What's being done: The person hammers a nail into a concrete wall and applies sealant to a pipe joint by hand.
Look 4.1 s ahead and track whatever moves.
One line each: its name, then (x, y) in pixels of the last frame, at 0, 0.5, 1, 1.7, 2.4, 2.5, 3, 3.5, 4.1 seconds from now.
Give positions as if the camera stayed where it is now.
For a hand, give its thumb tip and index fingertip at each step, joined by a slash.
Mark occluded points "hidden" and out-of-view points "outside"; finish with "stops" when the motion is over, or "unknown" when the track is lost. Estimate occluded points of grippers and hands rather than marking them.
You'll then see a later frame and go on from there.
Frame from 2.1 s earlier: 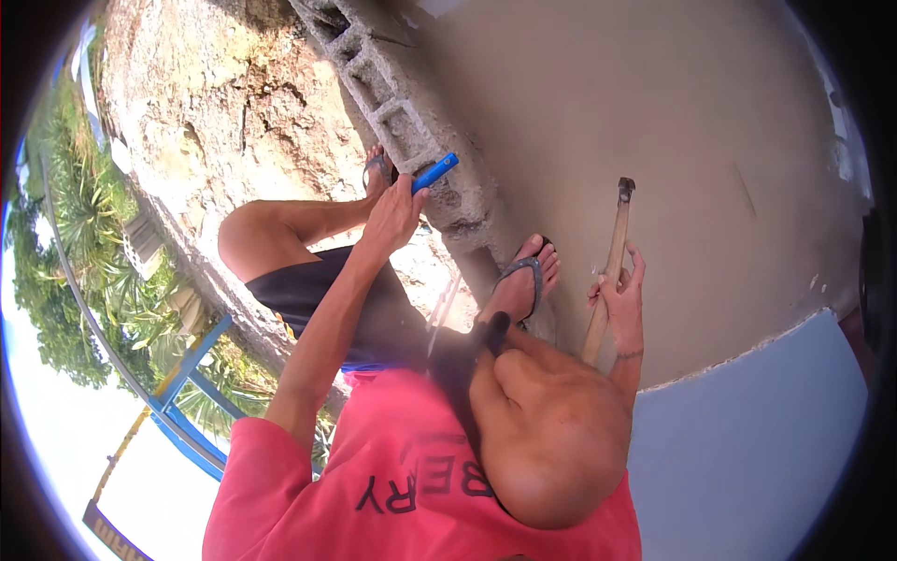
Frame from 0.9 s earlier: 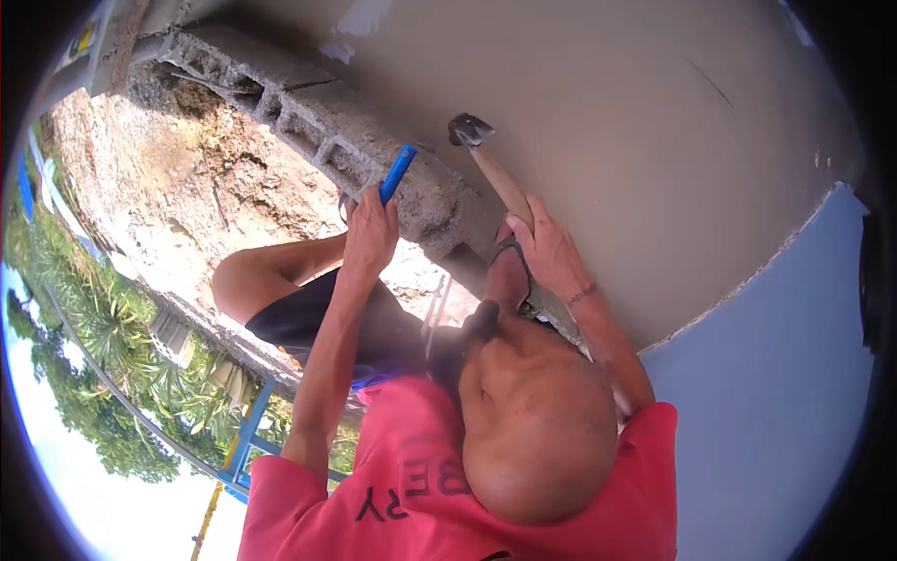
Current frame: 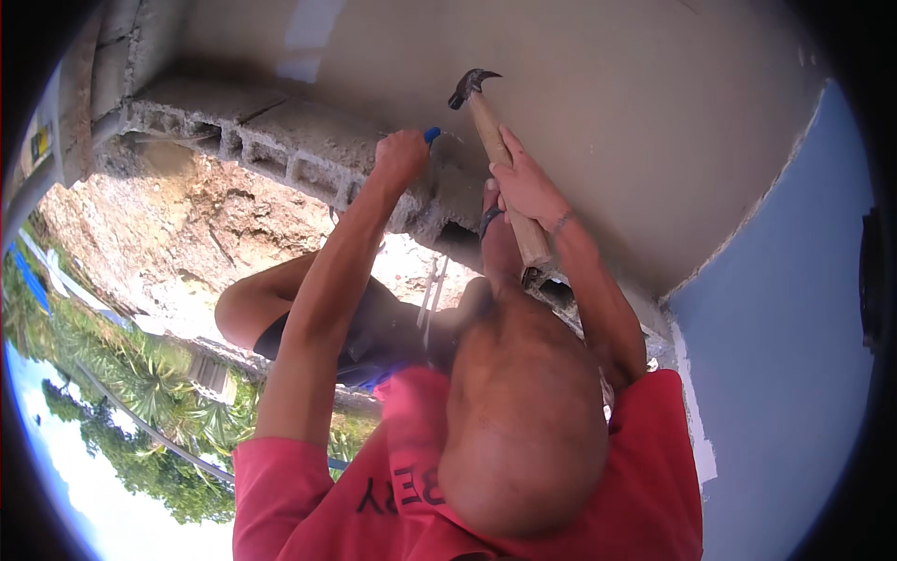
claw hammer with wooden handle: (505, 165) (536, 153) (508, 157) (506, 121) (534, 148) (531, 154) (520, 151) (522, 157) (520, 158)
short blue pipe holding a nail: (418, 146) (458, 167) (467, 164) (467, 167) (456, 152) (430, 144) (417, 146) stops
left hand: (423, 144)/(415, 145) (470, 165)/(473, 173) (481, 170)/(484, 179) (477, 184)/(470, 183) (466, 159)/(448, 156) (440, 147)/(422, 147) (423, 153)/(406, 152) (422, 155)/(408, 155) (427, 156)/(413, 156)
right hand: (496, 170)/(507, 132) (544, 172)/(549, 135) (516, 166)/(510, 133) (508, 137)/(501, 112) (540, 157)/(538, 128) (539, 165)/(537, 134) (534, 161)/(526, 132) (534, 170)/(523, 143) (540, 153)/(535, 126)

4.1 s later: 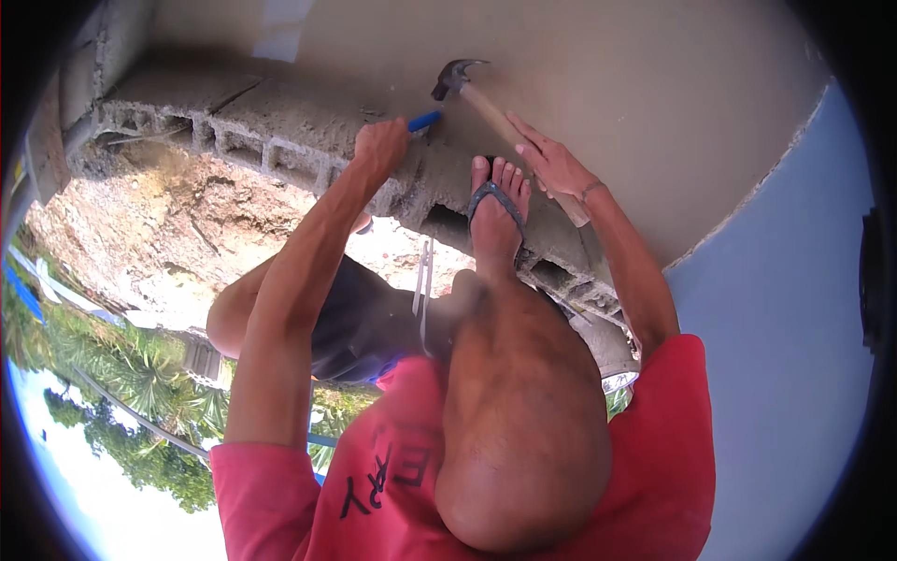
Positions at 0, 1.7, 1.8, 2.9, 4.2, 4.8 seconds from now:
claw hammer with wooden handle: (510, 136) (541, 158) (544, 155) (520, 145) (525, 156) (542, 158)
short blue pipe holding a nail: (404, 129) (409, 28) (416, 31) (394, 128) (402, 139) (401, 118)
left hand: (411, 134)/(396, 134) (433, 30)/(415, 28) (442, 38)/(425, 35) (403, 132)/(406, 121) (417, 139)/(413, 134) (402, 122)/(392, 116)
right hand: (532, 131)/(526, 102) (551, 171)/(551, 140) (553, 173)/(553, 142) (533, 164)/(522, 136) (542, 168)/(531, 140) (551, 172)/(546, 140)

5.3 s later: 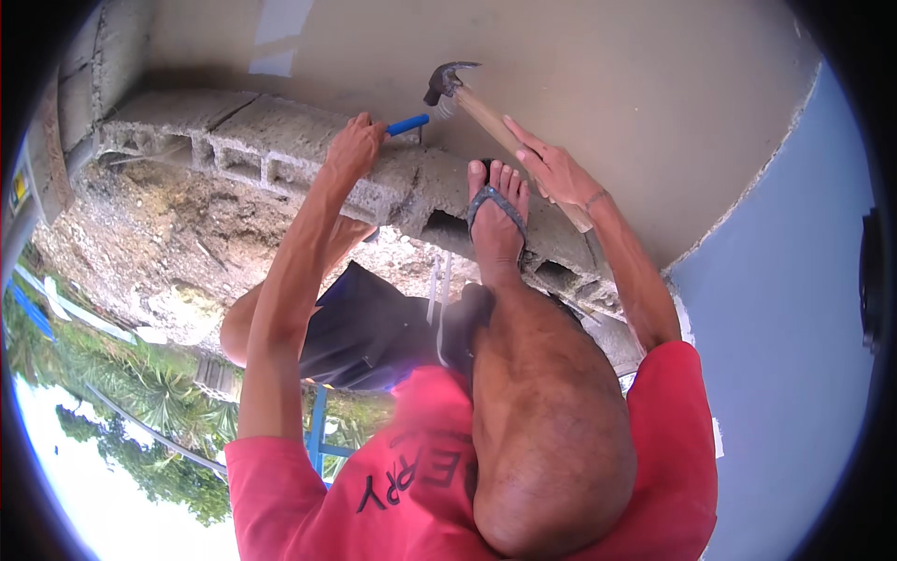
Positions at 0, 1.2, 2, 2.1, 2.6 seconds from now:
claw hammer with wooden handle: (507, 140) (513, 107) (522, 82) (514, 108) (491, 146)
short blue pipe holding a nail: (384, 133) (396, 140) (399, 141) (403, 141) (405, 153)
left hand: (387, 134)/(380, 133) (398, 146)/(395, 142) (398, 150)/(396, 146) (400, 148)/(398, 144) (402, 155)/(398, 154)
right hand: (526, 152)/(510, 121) (528, 131)/(512, 102) (530, 104)/(520, 73) (526, 118)/(516, 87) (514, 148)/(500, 119)

